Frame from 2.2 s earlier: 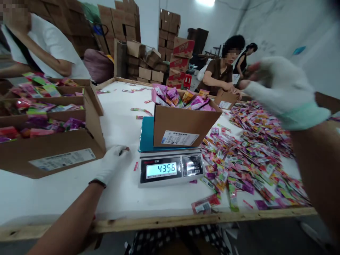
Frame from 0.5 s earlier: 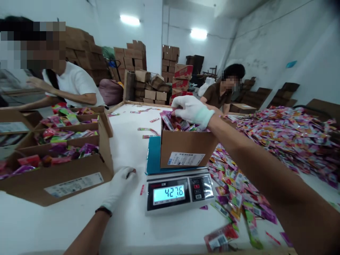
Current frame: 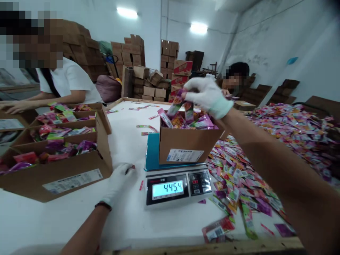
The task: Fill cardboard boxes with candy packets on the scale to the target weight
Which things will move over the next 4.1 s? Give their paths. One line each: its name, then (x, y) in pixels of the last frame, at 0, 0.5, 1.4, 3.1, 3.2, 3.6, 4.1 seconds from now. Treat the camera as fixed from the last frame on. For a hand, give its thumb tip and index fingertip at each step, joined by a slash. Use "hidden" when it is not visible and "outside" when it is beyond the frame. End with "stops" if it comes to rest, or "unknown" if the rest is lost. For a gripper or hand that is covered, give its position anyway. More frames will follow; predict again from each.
pink and red candy packet: hidden hidden hidden hidden (191, 123) (217, 103) (248, 162)
left hand: (132, 168)/(134, 170) (134, 169)/(135, 169) (134, 168)/(134, 170) (134, 168)/(135, 169) (134, 168)/(134, 169) (134, 168)/(134, 168) (127, 155)/(127, 153)

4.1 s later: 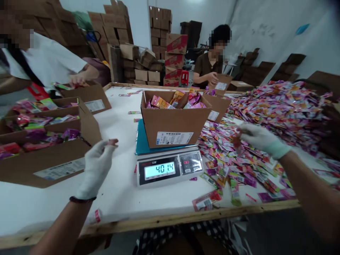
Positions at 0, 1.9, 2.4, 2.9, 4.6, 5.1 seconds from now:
open cardboard box of candy: (217, 108) (202, 96) (158, 116) (162, 116) stops
right hand: (237, 134)/(236, 134) (213, 97)/(216, 96) (169, 113)/(165, 99) (218, 152)/(217, 145) unknown

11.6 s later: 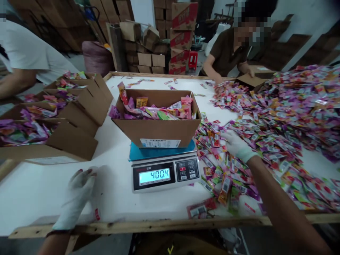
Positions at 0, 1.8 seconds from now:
open cardboard box of candy: (157, 122) (51, 176)
left hand: (92, 174)/(92, 172) outside/(20, 207)
right hand: (224, 141)/(217, 136) (214, 142)/(212, 138)

